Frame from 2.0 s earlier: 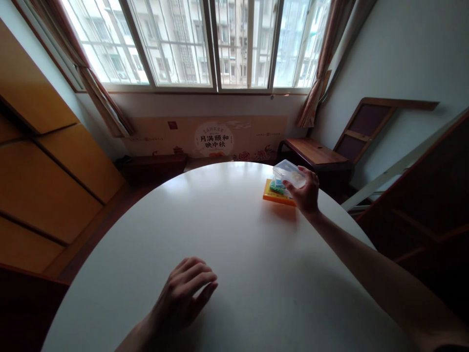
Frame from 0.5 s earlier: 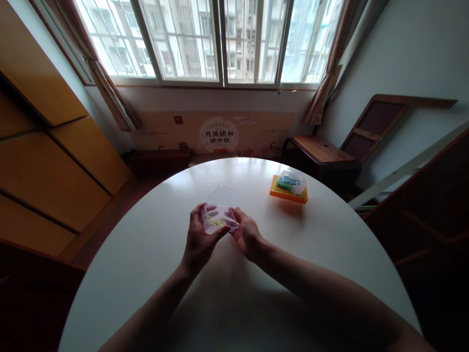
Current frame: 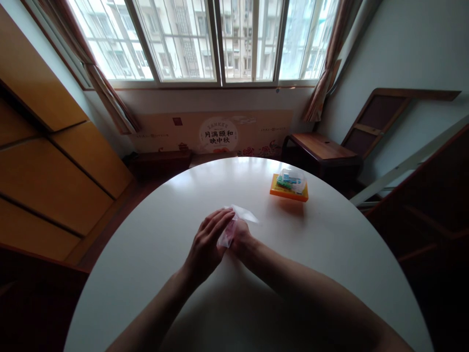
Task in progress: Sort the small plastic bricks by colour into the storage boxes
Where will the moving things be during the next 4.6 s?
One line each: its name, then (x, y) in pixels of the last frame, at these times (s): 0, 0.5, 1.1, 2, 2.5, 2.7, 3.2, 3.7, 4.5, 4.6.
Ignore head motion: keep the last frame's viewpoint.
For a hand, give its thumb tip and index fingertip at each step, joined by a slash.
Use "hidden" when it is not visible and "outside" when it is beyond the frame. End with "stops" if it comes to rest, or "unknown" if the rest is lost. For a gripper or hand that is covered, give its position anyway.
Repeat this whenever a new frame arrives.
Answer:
medium clear plastic box: (229, 229) (228, 221) (173, 208) (170, 212) (174, 209) (170, 210) (167, 209) (171, 212) stops
small clear plastic box: (290, 179) (290, 179) (290, 179) (290, 179) (290, 179) (290, 179) (290, 179) (287, 177) (227, 231) (229, 232)
bunch of blue bricks: (290, 181) (290, 181) (290, 181) (290, 181) (290, 181) (290, 181) (290, 181) (286, 179) (236, 227) (228, 235)
left hand: (228, 234)/(235, 213) (231, 233)/(227, 215) (178, 215)/(160, 199) (173, 220)/(149, 201) (172, 219)/(173, 214) (169, 218)/(172, 217) (171, 219)/(173, 215) (191, 224)/(194, 217) (211, 242)/(217, 226) (213, 243)/(219, 228)

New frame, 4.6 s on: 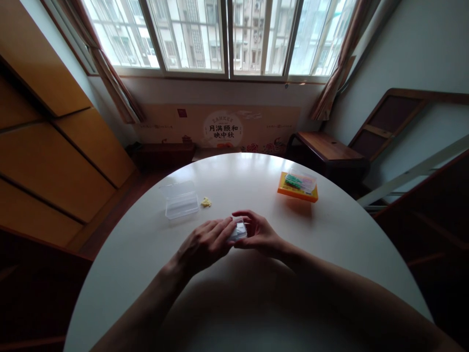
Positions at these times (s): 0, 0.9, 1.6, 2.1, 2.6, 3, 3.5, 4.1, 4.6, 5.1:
small clear plastic box: (237, 230) (235, 221) (227, 219) (235, 226) (236, 223) (237, 218) (239, 216) (180, 199) (165, 199) (163, 201)
bunch of blue bricks: (238, 233) (233, 223) (228, 219) (237, 227) (238, 225) (238, 224) (240, 226) hidden hidden hidden
left hand: (232, 243)/(239, 226) (237, 229)/(225, 207) (230, 228)/(217, 209) (231, 235)/(237, 216) (228, 228)/(239, 216) (226, 227)/(238, 217) (226, 228)/(241, 220) (195, 207)/(165, 197) (172, 204)/(144, 197) (173, 206)/(146, 197)
right hand: (238, 248)/(234, 216) (240, 233)/(243, 207) (236, 215)/(237, 209) (232, 211)/(232, 209) (236, 207)/(234, 203) (239, 206)/(236, 202) (239, 208)/(240, 205) (235, 197)/(234, 208) (201, 200)/(203, 202) (199, 200)/(197, 201)

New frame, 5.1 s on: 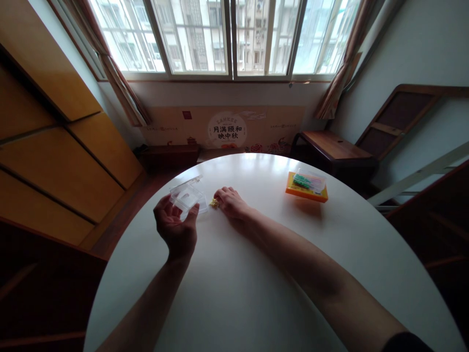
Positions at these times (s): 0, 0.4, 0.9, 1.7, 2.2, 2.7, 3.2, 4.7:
medium clear plastic box: (200, 204) (200, 204) (200, 204) (190, 204) (183, 198) (188, 196) (196, 198) (204, 198)
small clear plastic box: (188, 198) (190, 200) (231, 202) (231, 186) (227, 184) (227, 184) (220, 192) (229, 192)
large clear plastic box: (309, 183) (309, 183) (309, 183) (309, 183) (309, 183) (309, 183) (309, 183) (246, 228)
bunch of blue bricks: hidden (227, 200) (227, 200) (227, 200) (221, 199) (222, 206) (224, 212) (224, 212)
bunch of green bricks: (301, 181) (301, 181) (301, 181) (301, 181) (301, 181) (301, 181) (301, 181) (238, 234)
left hand: (198, 203)/(173, 194) (202, 206)/(177, 195) (228, 216)/(212, 201) (189, 212)/(195, 206) (183, 209)/(190, 202) (195, 207)/(196, 200) (199, 208)/(201, 208) (259, 244)/(258, 217)
right hand: (217, 198)/(214, 199) (227, 186)/(225, 183) (238, 199)/(238, 195) (239, 181)/(240, 177) (224, 198)/(222, 196) (206, 226)/(199, 219) (225, 199)/(221, 191) (262, 251)/(262, 203)

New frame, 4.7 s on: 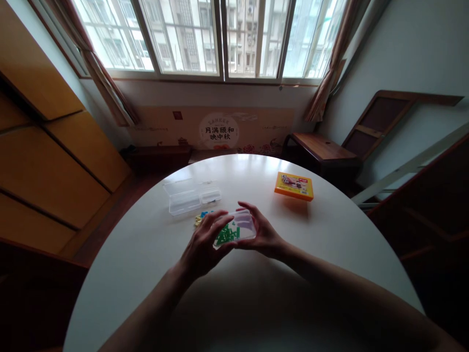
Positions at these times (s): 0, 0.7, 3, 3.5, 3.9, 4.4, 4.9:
large clear plastic box: (234, 229) (240, 232) (253, 215) (245, 214) (187, 191) (169, 194) (167, 198)
bunch of green bricks: (226, 235) (234, 238) hidden (248, 222) (240, 219) (229, 216) (219, 213)
left hand: (235, 242)/(234, 218) (241, 247)/(242, 225) (249, 235)/(268, 226) (245, 232)/(250, 221) (205, 203)/(167, 190) (186, 203)/(149, 195) (181, 208)/(146, 197)
right hand: (236, 249)/(238, 204) (240, 252)/(241, 223) unknown

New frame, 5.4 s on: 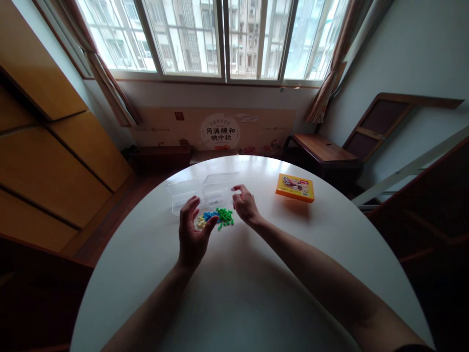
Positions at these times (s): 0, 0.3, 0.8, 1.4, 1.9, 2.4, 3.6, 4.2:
large clear plastic box: (221, 193) (236, 190) (225, 192) (230, 189) stops
orange box with yellow label: (295, 188) (295, 188) (295, 188) (295, 187) (246, 234) (248, 228) (242, 225) (234, 223)
left hand: (216, 217)/(198, 201) (203, 213)/(192, 201) (200, 210)/(190, 200) (222, 216)/(215, 203) (253, 255)/(248, 216) (252, 252)/(250, 220) (254, 244)/(225, 195) (256, 240)/(242, 205)
right hand: (236, 194)/(233, 190) (246, 185)/(247, 183) (232, 186)/(235, 185) (306, 199)/(302, 175) (275, 250)/(253, 215) (274, 247)/(270, 196) (271, 248)/(272, 198) (260, 210)/(252, 211)

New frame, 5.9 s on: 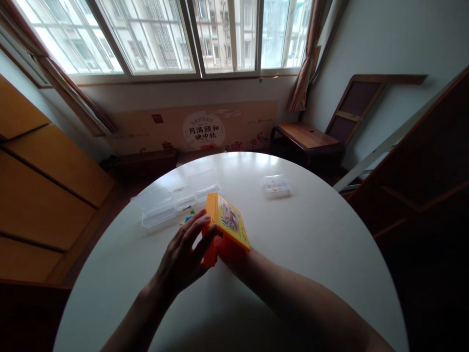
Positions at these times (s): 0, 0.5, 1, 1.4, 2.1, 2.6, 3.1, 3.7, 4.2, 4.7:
medium clear plastic box: (158, 215) (158, 215) (158, 215) (158, 215) (158, 215) (158, 215) (158, 215) (158, 215) (158, 215) (135, 218)
orange box with yellow label: (224, 227) (230, 224) (200, 220) (153, 211) (126, 217) (133, 218) (153, 222) (210, 200) (216, 183) (203, 190)
bunch of brown bricks: hidden hidden (225, 228) (214, 223) (183, 235) (156, 244) stops
left hand: (212, 243)/(216, 228) (216, 243)/(228, 233) (210, 237)/(170, 217) (151, 220)/(109, 203) (119, 227)/(81, 212) (123, 228)/(93, 213) (143, 231)/(117, 212) (159, 242)/(144, 212) (137, 229)/(135, 223) (135, 226)/(127, 221)

